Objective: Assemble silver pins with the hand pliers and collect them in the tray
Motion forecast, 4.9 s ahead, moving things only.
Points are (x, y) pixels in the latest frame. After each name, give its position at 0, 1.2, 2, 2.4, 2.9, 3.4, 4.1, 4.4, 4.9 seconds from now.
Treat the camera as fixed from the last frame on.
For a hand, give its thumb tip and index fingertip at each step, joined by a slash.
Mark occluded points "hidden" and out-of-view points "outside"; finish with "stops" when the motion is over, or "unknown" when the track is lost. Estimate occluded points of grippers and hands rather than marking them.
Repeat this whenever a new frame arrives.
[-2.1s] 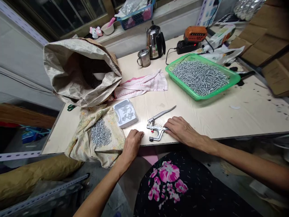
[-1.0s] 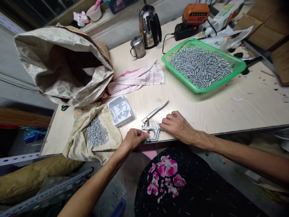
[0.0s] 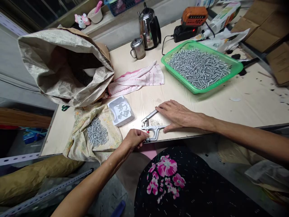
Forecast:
silver hand pliers: (154, 127) (131, 104) (124, 103) (124, 105) (119, 101) (135, 111) (156, 122) stops
left hand: (151, 134)/(147, 139) (133, 108)/(129, 94) (131, 103)/(125, 88) (133, 100)/(124, 82) (101, 113)/(103, 115) (99, 126)/(100, 129) (99, 127)/(100, 130) (96, 127)/(98, 129) (139, 133)/(139, 130)
right hand: (162, 131)/(156, 110) (137, 102)/(133, 92) (132, 98)/(131, 96) (132, 97)/(134, 99) (130, 101)/(138, 101) unknown

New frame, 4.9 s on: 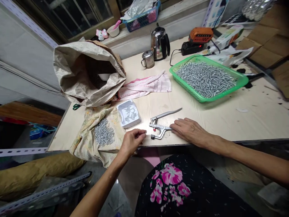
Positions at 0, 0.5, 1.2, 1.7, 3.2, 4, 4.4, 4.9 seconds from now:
silver hand pliers: (161, 127) (161, 127) (161, 129) (161, 130) (140, 105) (130, 108) stops
small silver pin: (147, 134) (154, 133) (154, 137) hidden hidden hidden hidden hidden
left hand: (147, 135)/(146, 133) (155, 131)/(151, 134) (155, 138)/(150, 141) (156, 139)/(150, 143) (139, 108)/(138, 99) (138, 104)/(133, 88) (129, 99)/(125, 87) (108, 124)/(108, 125)
right hand: (173, 129)/(175, 131) (175, 129)/(176, 135) (174, 128)/(174, 133) (169, 135)/(168, 123) (147, 97)/(144, 94) (138, 99)/(137, 96) (140, 101)/(143, 103) (143, 105)/(149, 107)

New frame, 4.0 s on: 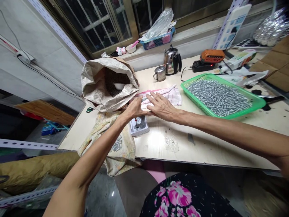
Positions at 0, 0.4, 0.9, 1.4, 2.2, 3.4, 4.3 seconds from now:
silver hand pliers: (141, 116) (140, 114) (142, 115) (176, 142) stops
left hand: (149, 113)/(146, 98) (142, 108)/(138, 97) (118, 129)/(117, 131) (116, 126)/(116, 128) (121, 130)/(121, 131) (167, 148)/(164, 152) (167, 151)/(164, 154)
right hand: (150, 109)/(148, 106) (151, 111)/(154, 113) (155, 116)/(160, 118) (190, 147)/(192, 148) (188, 145)/(186, 144) (186, 143)/(186, 143) (180, 130)/(175, 126)

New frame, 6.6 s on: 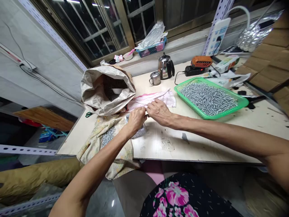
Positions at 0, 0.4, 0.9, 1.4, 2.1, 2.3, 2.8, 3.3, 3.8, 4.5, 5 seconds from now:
silver hand pliers: (145, 114) (141, 115) (137, 115) (170, 133) (170, 140) (169, 142) stops
left hand: (144, 116)/(144, 113) (143, 116)/(142, 111) (142, 110)/(137, 98) (119, 138)/(120, 140) (120, 139)/(119, 142) (119, 137)/(119, 140) (118, 138)/(119, 139) (119, 137)/(119, 140) (120, 135)/(120, 136) (162, 147)/(161, 149) (164, 150)/(162, 153)
right hand: (150, 110)/(149, 111) (147, 111)/(146, 109) (147, 112)/(147, 114) (184, 135)/(188, 139) (183, 144)/(185, 147) (183, 144)/(185, 148) (182, 144)/(185, 146) (181, 144)/(185, 146) (182, 143)/(181, 143) (187, 141)/(180, 142) (187, 141)/(181, 144)

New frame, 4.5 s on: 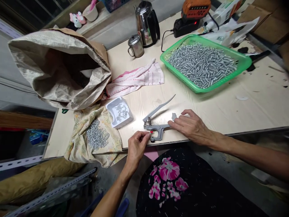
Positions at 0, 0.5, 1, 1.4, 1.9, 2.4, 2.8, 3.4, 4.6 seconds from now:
silver hand pliers: (158, 127) (158, 128) (158, 128) (157, 127) (155, 126) (156, 126) (156, 126) (146, 124) (117, 104)
left hand: (150, 134)/(150, 136) (153, 136)/(151, 139) (152, 137)/(151, 141) (153, 137)/(151, 141) (153, 136)/(150, 142) (152, 136)/(150, 143) (153, 135)/(150, 143) (166, 140)/(153, 120) (123, 97)/(127, 96)
right hand: (177, 123)/(169, 125) (176, 123)/(170, 126) (170, 124)/(172, 124) (156, 107)/(158, 109) (149, 106)/(151, 105) (167, 128)/(154, 108) (167, 127)/(161, 111) (162, 127)/(158, 112) (129, 102)/(136, 96)

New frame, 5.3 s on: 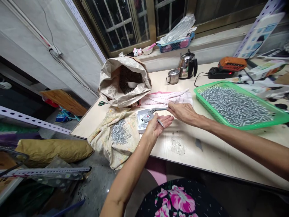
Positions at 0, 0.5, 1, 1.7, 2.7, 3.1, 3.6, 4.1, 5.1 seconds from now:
silver hand pliers: (150, 116) (178, 132) (176, 145) (175, 143) (177, 144) stops
left hand: (157, 113)/(165, 115) (127, 128)/(128, 130) (126, 126)/(126, 127) (158, 145)/(160, 145) (177, 163)/(185, 162) (170, 151)/(170, 152) (170, 150)/(167, 153) (169, 150)/(166, 154) (176, 148)/(173, 139)
right hand: (168, 108)/(169, 108) (196, 120)/(195, 122) (189, 132)/(188, 133) (186, 149)/(185, 150) (185, 129)/(182, 132) (183, 140)/(185, 137) (191, 144)/(188, 150) (186, 150)/(185, 146) (184, 149)/(185, 138)

